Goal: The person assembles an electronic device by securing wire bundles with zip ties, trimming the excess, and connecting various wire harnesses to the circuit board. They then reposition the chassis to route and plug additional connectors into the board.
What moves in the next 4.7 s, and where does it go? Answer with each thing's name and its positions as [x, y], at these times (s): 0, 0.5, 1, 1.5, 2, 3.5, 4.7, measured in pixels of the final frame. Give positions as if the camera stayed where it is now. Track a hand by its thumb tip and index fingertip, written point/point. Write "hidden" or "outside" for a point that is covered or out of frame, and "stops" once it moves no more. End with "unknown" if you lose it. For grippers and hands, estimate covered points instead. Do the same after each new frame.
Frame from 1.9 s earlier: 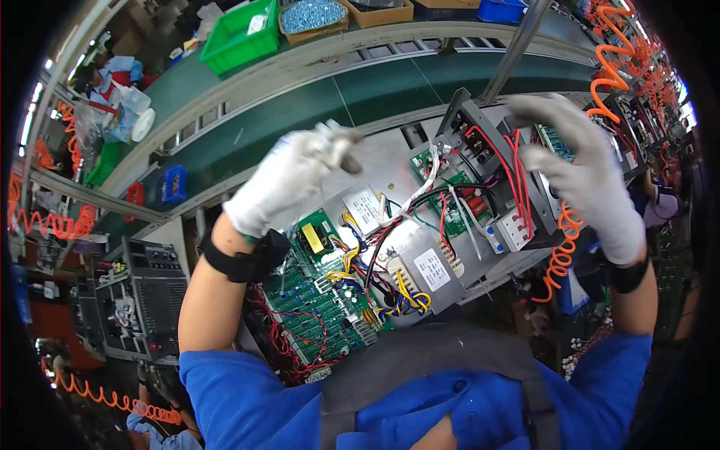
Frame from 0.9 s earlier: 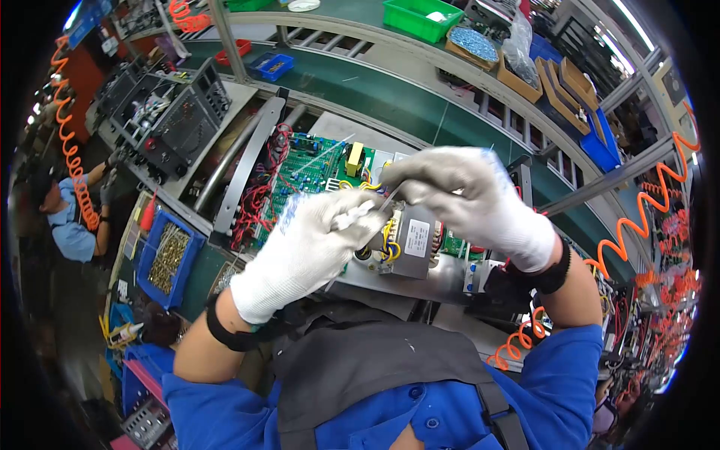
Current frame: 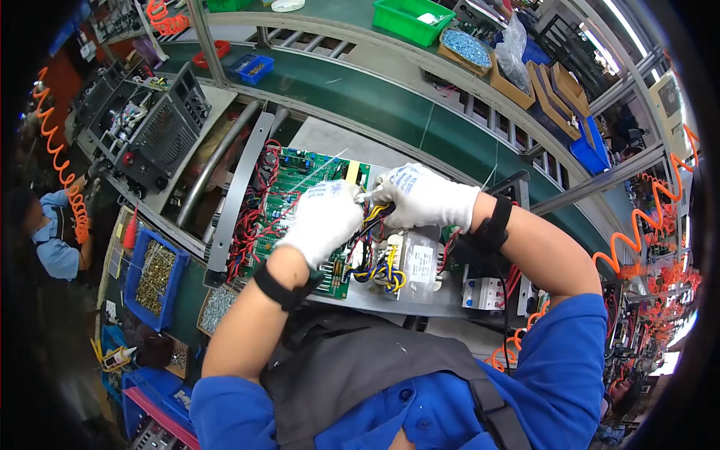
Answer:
bunch of white zip ties: [362, 198] hidden hidden hidden hidden hidden [296, 316]
white zip tie: [371, 195] [388, 191] [386, 203] [384, 224] [384, 222] hidden hidden
left hand: [353, 203]/[354, 199] [371, 219]/[361, 224] [367, 218]/[359, 215] [384, 234]/[377, 234] [378, 230]/[365, 232] [375, 358]/[392, 352] [297, 307]/[295, 292]
right hand: [388, 228]/[376, 206] [394, 224]/[403, 211] [386, 238]/[389, 234] [392, 238]/[388, 230] [397, 236]/[393, 237] [392, 364]/[369, 352] [274, 193]/[267, 177]

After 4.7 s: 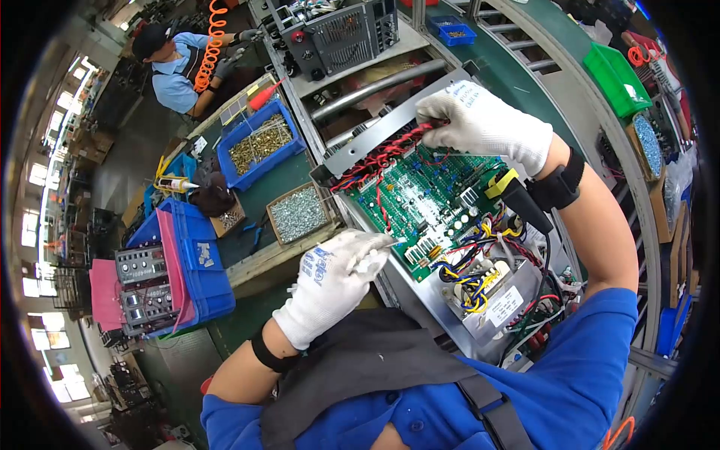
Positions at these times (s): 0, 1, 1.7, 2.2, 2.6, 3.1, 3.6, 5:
bunch of white zip ties: [369, 263] [311, 225] [306, 244] [303, 257] [294, 258] [275, 264] [351, 197] hidden
white zip tie: [391, 243] hidden [350, 194] [364, 195] [361, 199] [346, 207] [356, 195] [374, 190]
red and black wire bundle: [388, 152] [416, 137] [375, 162] [379, 159] [375, 161] [373, 165] [383, 161] [391, 156]
left hand: [377, 256]/[386, 243] [396, 185]/[395, 167] [336, 219]/[336, 201] [352, 223]/[356, 202] [344, 223]/[350, 200] [331, 210]/[332, 189] [342, 199]/[344, 182] [366, 198]/[356, 202]
right hand: [433, 142]/[435, 124] [473, 133]/[463, 121] [407, 208]/[374, 193] [399, 205]/[377, 190] [394, 209]/[366, 186] [397, 210]/[363, 189] [395, 204]/[389, 198] [389, 191]/[389, 198]

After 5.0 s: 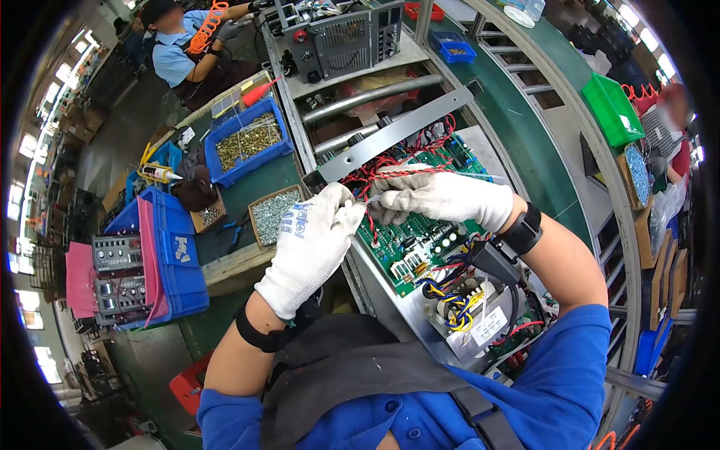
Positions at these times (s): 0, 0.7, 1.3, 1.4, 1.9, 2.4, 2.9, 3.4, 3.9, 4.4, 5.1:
bunch of white zip ties: hidden [337, 213] [275, 241] [268, 242] [260, 242] [410, 269] [366, 235] [353, 267] [378, 242] [385, 263] [378, 264]
white zip tie: [369, 200] [368, 202] [376, 199] [380, 207] [368, 206] [384, 216] [384, 216] [384, 216] [384, 216] hidden hidden
white zip tie: hidden hidden hidden hidden hidden hidden [381, 230] [420, 252] [398, 206] [391, 200] [382, 194]
red and black wire bundle: [388, 166] [387, 167] [389, 165] [386, 166] [363, 179] [381, 168] [381, 168] [381, 168] [381, 168] [364, 176] [374, 172]
left hand: [358, 208]/[347, 210] [354, 210]/[344, 211] [359, 201]/[351, 192] [353, 202]/[346, 188] [354, 210]/[345, 206] [412, 261]/[417, 262] [272, 123]/[331, 105] [394, 264]/[411, 235] [373, 223]/[386, 198] [379, 251]/[398, 218] [395, 204]/[398, 216]
right hand: [384, 202]/[381, 210] [384, 201]/[384, 208] [395, 200]/[396, 211] [416, 217]/[415, 228] [387, 196]/[381, 205] [430, 287]/[417, 256] [411, 270]/[406, 261] [440, 260]/[456, 258] [427, 217]/[410, 196] [400, 175]/[379, 155] [402, 166]/[388, 152]

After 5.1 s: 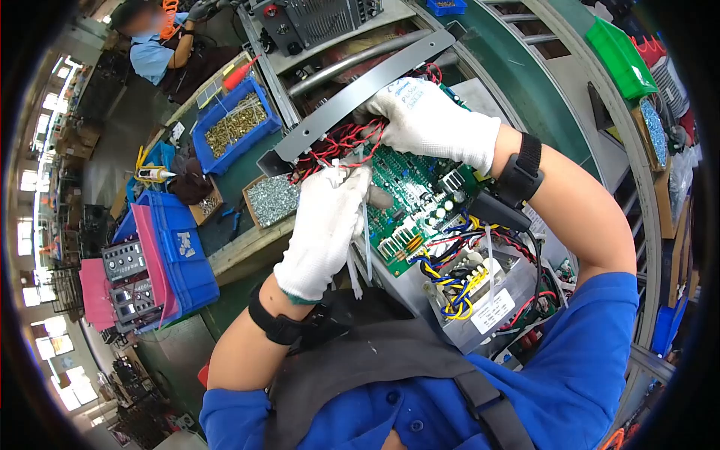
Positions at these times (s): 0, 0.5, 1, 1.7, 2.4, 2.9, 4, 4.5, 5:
bunch of white zip ties: [358, 247] [358, 174] [352, 168] [341, 156] [351, 173] [376, 144] [278, 217] [377, 216] [433, 161]
white zip tie: [358, 164] [366, 156] [369, 155] [374, 147] [383, 154] [391, 124] hidden hidden hidden
white zip tie: hidden hidden hidden hidden hidden hidden [330, 218] [428, 110] [432, 113]
red and black wire bundle: [347, 141] [353, 139] [351, 142] [392, 101] [358, 132] [378, 107] [371, 124] stops
left hand: [370, 175]/[378, 189] [366, 156]/[381, 170] [372, 162]/[381, 170] [372, 152]/[372, 147] [379, 172]/[382, 164] [379, 131]/[369, 115] [137, 102]/[198, 40] [385, 191]/[392, 169] [437, 156]/[431, 154]
right hand: [381, 129]/[363, 116] [394, 158]/[379, 133] [374, 124]/[375, 129] [401, 159]/[395, 152] [398, 152]/[390, 146] [427, 116]/[418, 119] [404, 248]/[420, 246] [478, 135]/[474, 128] [443, 115]/[425, 84]

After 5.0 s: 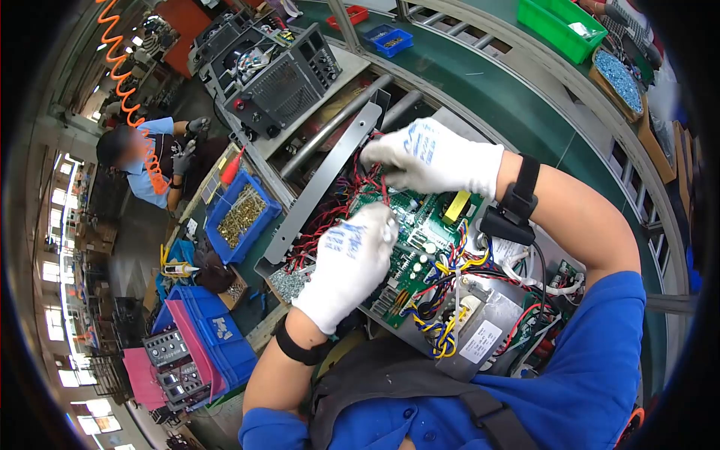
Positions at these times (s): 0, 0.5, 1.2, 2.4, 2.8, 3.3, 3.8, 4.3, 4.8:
bunch of white zip ties: [388, 231] [304, 276] [360, 200] [372, 226] [368, 254] [366, 235] [321, 262] [353, 198] [365, 202]
white zip tie: [380, 186] [394, 218] [373, 171] hidden [367, 184] [372, 183] [376, 182] [382, 181] [382, 174]
red and black wire bundle: [343, 197] [343, 197] [366, 164] [366, 177] [364, 173] [363, 169] [369, 174] [363, 161] [360, 168]
left hand: [390, 226]/[386, 225] [392, 247]/[397, 238] [364, 189]/[362, 190] [368, 222]/[371, 213] [370, 197]/[374, 199] [372, 184]/[376, 185] [370, 191]/[358, 180] [378, 191]/[378, 184] [387, 195]/[386, 200]
right hand: [392, 183]/[365, 163] [411, 228]/[383, 211] [391, 179]/[382, 170] [383, 182]/[371, 167] [380, 176]/[375, 168] [368, 155]/[383, 160] [372, 164]/[371, 163] [386, 170]/[382, 172] [386, 165]/[378, 164]

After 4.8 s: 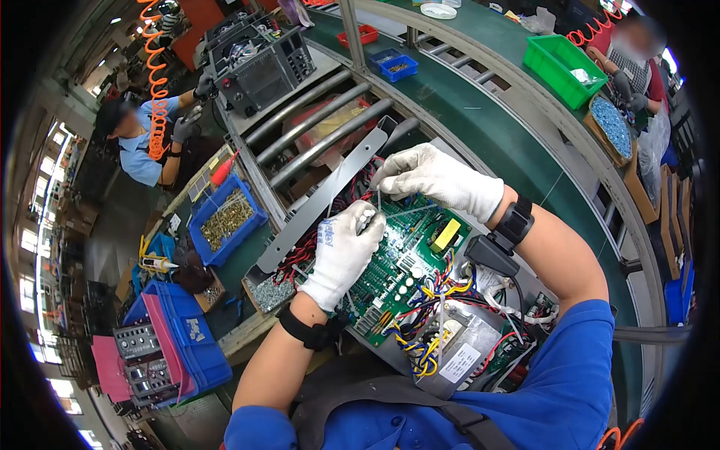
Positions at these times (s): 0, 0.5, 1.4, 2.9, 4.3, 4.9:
bunch of white zip ties: [360, 223] [355, 214] [355, 211] [303, 376] hidden [288, 314]
white zip tie: [379, 198] [374, 202] [380, 180] [353, 174] stops
red and black wire bundle: [358, 189] [364, 179] [375, 191] [305, 254] [337, 203] [328, 216]
left hand: [382, 219]/[381, 223] [381, 210]/[377, 204] [367, 205]/[363, 197] [316, 366]/[309, 325] [361, 232]/[353, 192] [363, 306]/[374, 262]
right hand: [387, 190]/[378, 188] [384, 203]/[385, 202] [401, 157]/[387, 167] [314, 371]/[337, 365] [372, 184]/[377, 174] [373, 182]/[389, 165]

